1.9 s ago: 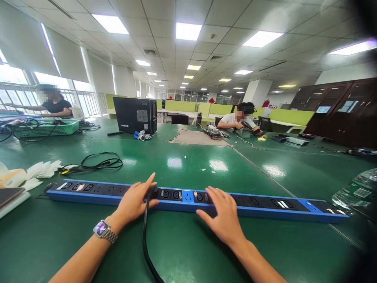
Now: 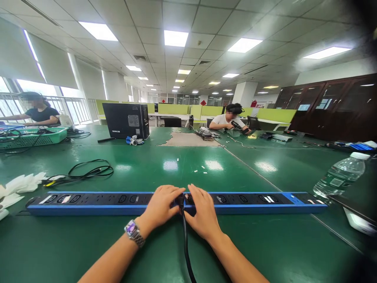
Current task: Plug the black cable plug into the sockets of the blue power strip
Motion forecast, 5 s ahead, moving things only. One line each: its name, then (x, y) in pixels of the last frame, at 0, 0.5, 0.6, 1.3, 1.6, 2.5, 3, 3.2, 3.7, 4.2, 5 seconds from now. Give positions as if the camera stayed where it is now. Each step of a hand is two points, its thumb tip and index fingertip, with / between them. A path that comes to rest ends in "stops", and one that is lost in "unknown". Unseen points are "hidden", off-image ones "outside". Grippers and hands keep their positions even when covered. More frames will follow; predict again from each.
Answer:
black cable plug: (181, 200) (140, 196) (139, 197) (143, 198) (183, 189) (178, 198) (142, 199) (143, 199) (164, 184) (215, 195) (218, 200)
left hand: (179, 205)/(184, 192) (145, 193)/(144, 186) (146, 197)/(146, 189) (141, 209)/(143, 180) (145, 211)/(144, 182) (177, 190)/(183, 184) (144, 198)/(149, 190) (147, 204)/(149, 188) (144, 209)/(143, 185) (146, 210)/(144, 184) (216, 203)/(219, 194)
right hand: (184, 209)/(186, 188) (180, 210)/(187, 189) (180, 208)/(186, 189) (144, 195)/(142, 187) (176, 190)/(177, 182) (184, 210)/(186, 189) (182, 210)/(184, 192) (174, 209)/(175, 192) (163, 188)/(164, 181) (214, 199)/(212, 191) (218, 204)/(221, 190)

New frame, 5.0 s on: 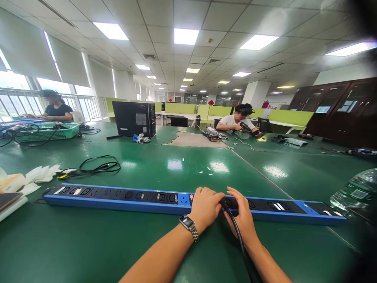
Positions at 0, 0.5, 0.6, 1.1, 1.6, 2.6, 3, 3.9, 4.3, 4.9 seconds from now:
black cable plug: (224, 202) (142, 185) (143, 193) (149, 198) (166, 183) (189, 196) (145, 195) (164, 182) (223, 197) (223, 204)
left hand: (221, 205)/(225, 197) (144, 187)/(148, 177) (142, 193)/(147, 184) (144, 198)/(154, 189) (148, 205)/(148, 180) (188, 194)/(195, 187) (151, 194)/(154, 186) (149, 206)/(142, 176) (151, 204)/(146, 178) (218, 214)/(223, 197)
right hand: (223, 207)/(227, 193) (224, 202)/(225, 193) (215, 200)/(216, 192) (168, 196)/(165, 190) (165, 188)/(164, 179) (192, 208)/(195, 189) (189, 209)/(192, 192) (159, 183)/(159, 173) (219, 198)/(218, 192) (220, 205)/(222, 191)

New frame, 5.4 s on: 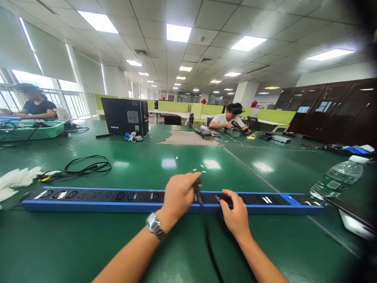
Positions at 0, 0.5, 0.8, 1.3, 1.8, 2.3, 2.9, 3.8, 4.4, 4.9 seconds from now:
black cable plug: (196, 186) (180, 198) (180, 197) (217, 194) (213, 198) (149, 185) (142, 196) (182, 194) (179, 197) (134, 189)
left hand: (194, 187)/(201, 177) (177, 202)/(187, 190) (177, 210)/(178, 179) (180, 210)/(180, 180) (208, 206)/(211, 190) (154, 186)/(155, 175) (145, 201)/(149, 184) (148, 208)/(144, 176) (173, 206)/(175, 188) (140, 190)/(140, 180)
right hand: (223, 200)/(223, 192) (212, 200)/(213, 192) (180, 201)/(178, 190) (216, 197)/(215, 190) (212, 207)/(218, 189) (210, 209)/(216, 192) (201, 208)/(207, 190) (181, 197)/(178, 189) (185, 205)/(190, 184) (183, 206)/(189, 189)

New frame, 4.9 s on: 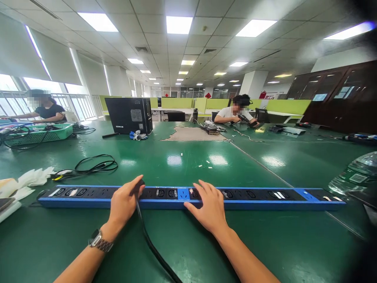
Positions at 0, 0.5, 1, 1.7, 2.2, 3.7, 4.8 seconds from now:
black cable plug: (139, 186) (145, 193) (147, 193) (222, 190) (222, 192) (149, 191) (185, 192)
left hand: (145, 186)/(145, 176) (150, 192)/(154, 183) (148, 201)/(150, 176) (157, 202)/(150, 175) (204, 208)/(203, 181) (151, 197)/(154, 180) (163, 202)/(162, 176)
right hand: (188, 202)/(194, 185) (184, 204)/(187, 188) (153, 204)/(157, 187) (223, 194)/(221, 186) (220, 194)/(218, 186) (181, 200)/(185, 183) (183, 191)/(181, 184)

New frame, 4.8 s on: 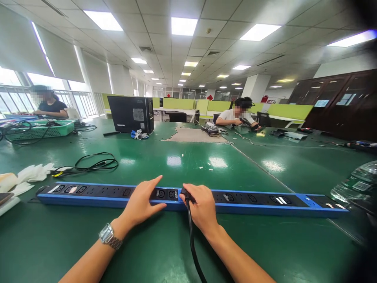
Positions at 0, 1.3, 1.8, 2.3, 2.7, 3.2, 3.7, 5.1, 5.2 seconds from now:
black cable plug: (186, 193) (148, 191) (147, 191) (141, 188) (147, 192) (168, 180) (222, 193) (184, 193) (187, 194)
left hand: (163, 203)/(163, 177) (151, 194)/(155, 185) (147, 194)/(154, 185) (146, 189)/(148, 183) (150, 194)/(153, 187) (150, 203)/(148, 174) (151, 202)/(150, 177) (184, 196)/(188, 187) (185, 198)/(189, 187)
right hand: (183, 193)/(182, 186) (179, 197)/(178, 192) (153, 194)/(149, 189) (167, 193)/(162, 189) (165, 195)/(161, 191) (164, 184)/(165, 175) (220, 195)/(218, 188) (220, 208)/(221, 191) (215, 206)/(216, 190)

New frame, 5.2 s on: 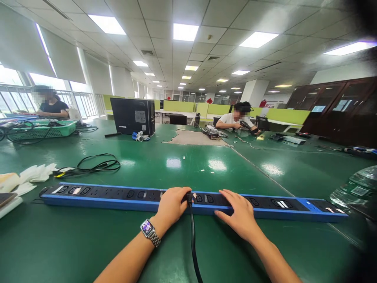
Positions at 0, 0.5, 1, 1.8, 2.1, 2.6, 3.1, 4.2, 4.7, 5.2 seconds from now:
black cable plug: (190, 197) (204, 187) (224, 196) (226, 202) (228, 189) (150, 191) (152, 194) (188, 195) (148, 195) (151, 196)
left hand: (187, 200)/(191, 190) (184, 209)/(182, 191) (184, 210)/(182, 192) (222, 209)/(225, 194) (218, 191)/(226, 182) (152, 194)/(155, 185) (148, 204)/(151, 178) (192, 195)/(195, 187) (155, 196)/(155, 189) (151, 204)/(151, 176)
right hand: (217, 209)/(218, 192) (199, 190)/(199, 182) (220, 198)/(218, 191) (222, 209)/(226, 189) (223, 212)/(225, 193) (221, 212)/(225, 193) (153, 203)/(155, 187) (193, 212)/(197, 191) (190, 211)/(196, 192) (156, 204)/(157, 186)

